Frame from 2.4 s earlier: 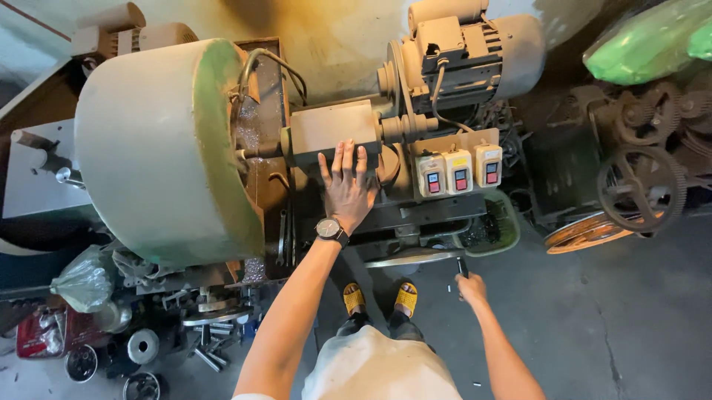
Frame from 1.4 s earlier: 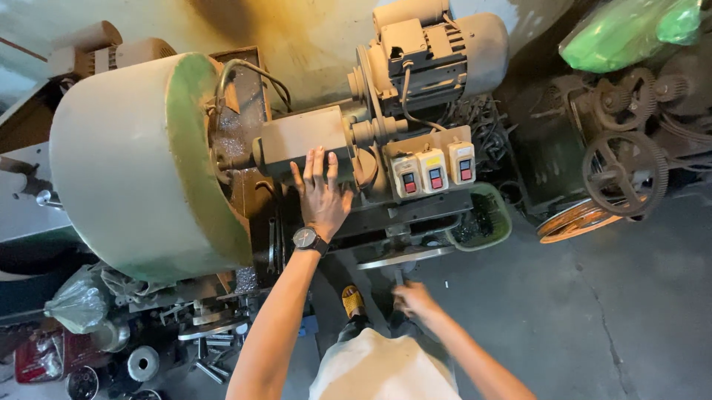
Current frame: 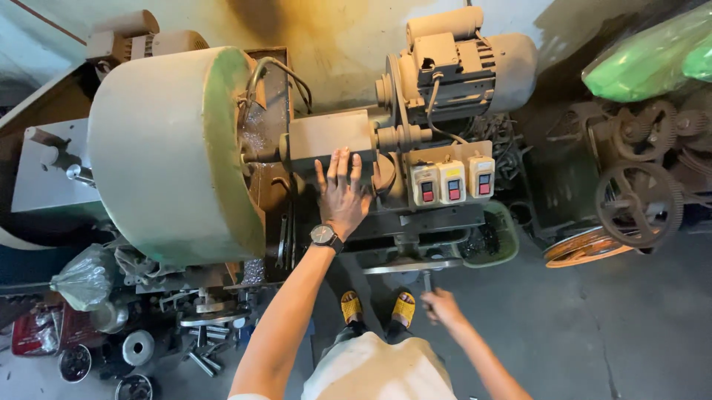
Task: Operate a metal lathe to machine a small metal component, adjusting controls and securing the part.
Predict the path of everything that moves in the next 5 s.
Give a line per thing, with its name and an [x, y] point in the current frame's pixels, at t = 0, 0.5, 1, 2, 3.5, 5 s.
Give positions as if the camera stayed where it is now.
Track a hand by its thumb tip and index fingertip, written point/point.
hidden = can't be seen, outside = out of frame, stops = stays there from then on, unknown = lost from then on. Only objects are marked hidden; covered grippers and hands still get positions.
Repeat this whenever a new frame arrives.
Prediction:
large metal handwheel with crank handle: [412, 267] [415, 264] [411, 266] [405, 267] [388, 264] [388, 264]
small steel handwheel: [214, 317] [214, 317] [214, 317] [214, 317] [193, 311] [208, 317]
sliding spindle carriage with motor and switches: [329, 139] [336, 136] [316, 139] [319, 141] [313, 139] [313, 139]
left hand: [367, 191]/[356, 154] [371, 190]/[360, 153] [352, 191]/[342, 155] [357, 190]/[347, 157] [215, 324]/[209, 328] [291, 292]/[285, 275]
right hand: [422, 294]/[424, 299] [456, 287]/[460, 292] [365, 296]/[368, 302] [418, 294]/[419, 299] [379, 320]/[375, 310] [440, 284]/[439, 279]

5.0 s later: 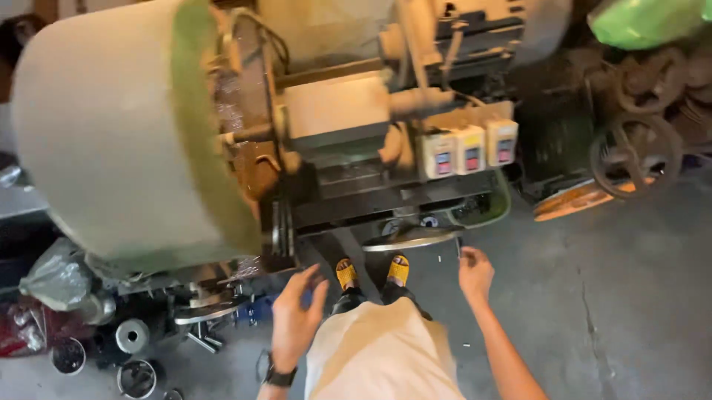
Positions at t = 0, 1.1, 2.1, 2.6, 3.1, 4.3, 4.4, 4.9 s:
large metal handwheel with crank handle: [413, 240] [426, 241] stops
sliding spindle carriage with motor and switches: [336, 109] [338, 108] [345, 108] [346, 107] [357, 104] [355, 104] [356, 105] [341, 110]
left hand: [321, 285]/[312, 267] [385, 168]/[371, 111] [395, 166]/[379, 113] [393, 165]/[379, 113] [407, 164]/[393, 111] [406, 166]/[390, 109] [406, 166]/[391, 109] [398, 156]/[380, 114]
right hand: [459, 256]/[458, 251] [372, 275]/[376, 284] [419, 272]/[422, 275] [401, 273]/[403, 277] [471, 254]/[473, 257] [471, 255]/[473, 261] [472, 255]/[475, 262] [386, 273]/[388, 282]

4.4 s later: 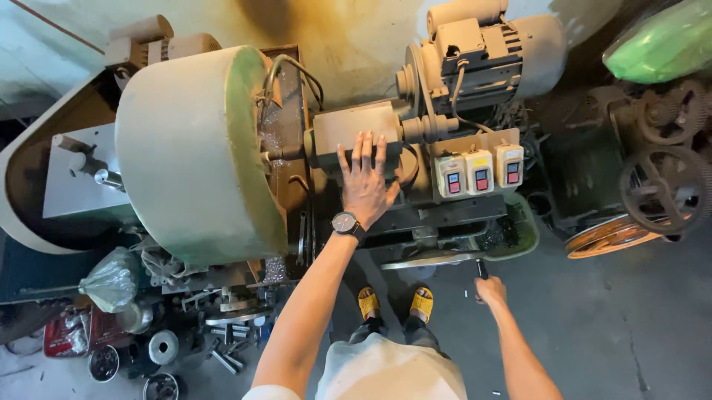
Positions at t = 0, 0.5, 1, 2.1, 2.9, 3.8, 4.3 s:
large metal handwheel with crank handle: [432, 260] [431, 262] [430, 262] [441, 256] [441, 256] [417, 267] [417, 269]
sliding spindle carriage with motor and switches: [356, 132] [343, 137] [348, 134] [357, 130] [357, 130] [319, 174] [345, 169]
left hand: [398, 185]/[381, 135] [390, 176]/[370, 139] [393, 175]/[374, 140] [434, 230]/[438, 193] [432, 242]/[428, 205] [382, 269]/[382, 257] [382, 262]/[383, 248]
right hand: [476, 278]/[479, 285] [390, 290]/[392, 299] [455, 290]/[453, 293] [487, 231]/[503, 210] [480, 220]/[486, 185] [375, 298]/[380, 294] [431, 289]/[437, 282]

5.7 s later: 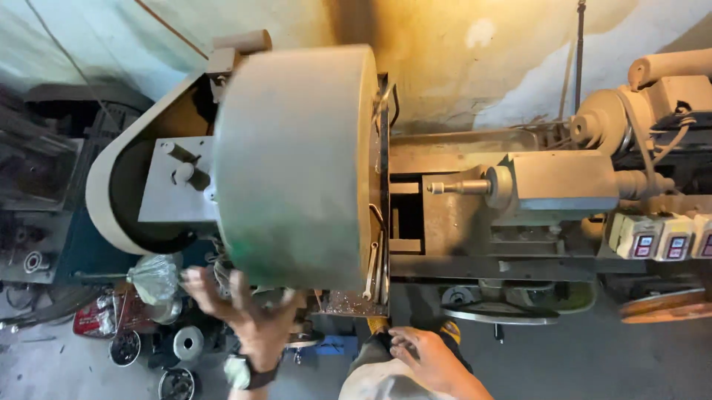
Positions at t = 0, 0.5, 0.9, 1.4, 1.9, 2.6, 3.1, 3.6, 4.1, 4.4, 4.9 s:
grey and green drum-shaped chuck guard: [295, 167] [309, 132] [320, 107] [333, 78] stops
small shiny cylindrical metal plug: [210, 194] [210, 194] [213, 199] [215, 203] [384, 279] [369, 211] [361, 201] [360, 199] [359, 205] stops
round steel lathe chuck: [311, 204] [311, 204] [311, 204] [311, 204] [311, 204] [298, 217] [301, 221] [304, 215] [302, 219] [303, 223] [312, 219]
right hand: [395, 351]/[391, 335] [405, 309]/[404, 296] [422, 296]/[415, 287] [394, 295]/[390, 287] [380, 292]/[381, 272] [368, 222]/[370, 209] [360, 213]/[362, 198] [359, 209]/[363, 195] [368, 157]/[341, 168] [366, 160]/[336, 176] [363, 163]/[345, 174]

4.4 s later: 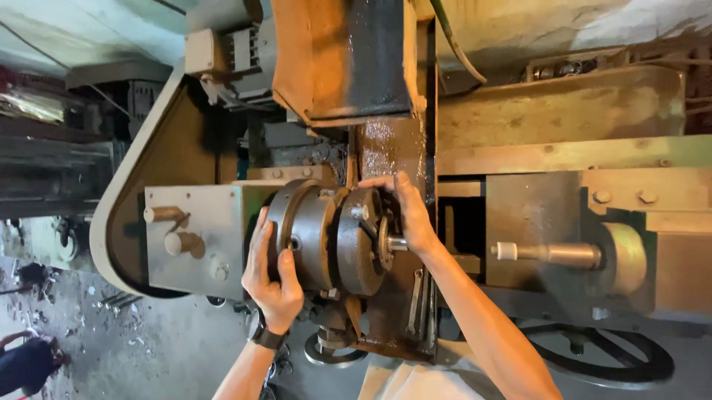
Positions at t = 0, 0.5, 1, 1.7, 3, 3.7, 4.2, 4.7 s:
small shiny cylindrical metal plug: [397, 243] [397, 243] [397, 243] [397, 243] hidden hidden hidden [426, 229]
round steel lathe chuck: [328, 239] [334, 238] [313, 246] [317, 242] [307, 226] stops
slim steel wrench: [425, 304] [425, 304] [421, 310] [415, 317] [368, 299] [368, 298] [369, 284] [431, 313]
left hand: [282, 246]/[266, 219] [280, 251]/[263, 225] [269, 260]/[237, 234] [267, 266]/[229, 239] [398, 234]/[404, 219] [400, 226]/[405, 216] [415, 233]/[403, 215] [422, 238]/[402, 223]
right hand: [404, 170]/[362, 185] [399, 178]/[375, 183] [433, 260]/[441, 245] [407, 342]/[424, 334] [365, 335]/[354, 316] [362, 338]/[351, 323] [358, 326]/[350, 307] [424, 361]/[420, 351]

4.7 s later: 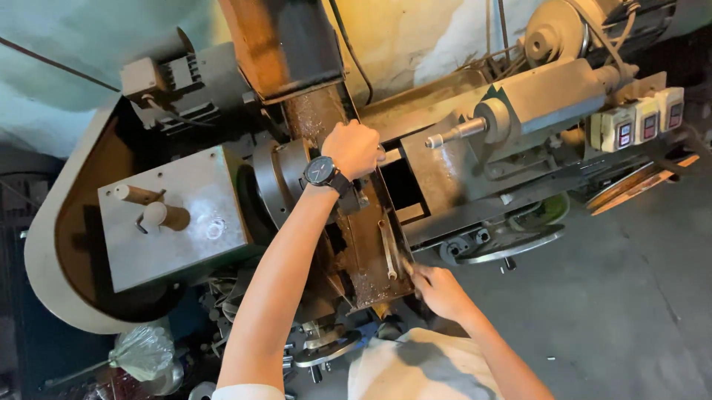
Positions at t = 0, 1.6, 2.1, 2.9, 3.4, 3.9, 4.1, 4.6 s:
large metal handwheel with crank handle: [511, 244] [511, 244] [511, 244] [487, 270] [497, 263] [511, 264] [500, 269] [496, 258]
grey and green drum-shaped chuck guard: [284, 47] [284, 47] [302, 86] [328, 144] [350, 164] [399, 172] stops
small shiny cylindrical metal plug: [379, 153] hidden hidden hidden hidden hidden hidden [263, 222]
slim steel wrench: [402, 253] [390, 262] stops
sliding spindle carriage with motor and switches: [550, 98] [550, 98] [550, 98] [483, 150] [474, 151] [479, 154] [444, 162] [428, 149]
left hand: [379, 158]/[363, 155] [229, 19]/outside unknown
right hand: [412, 280]/[406, 279] [424, 269]/[417, 259] [523, 284]/[520, 278] [512, 271]/[513, 272] [451, 281]/[447, 279] [533, 286]/[530, 296] [468, 305]/[467, 299] [530, 267]/[533, 262]

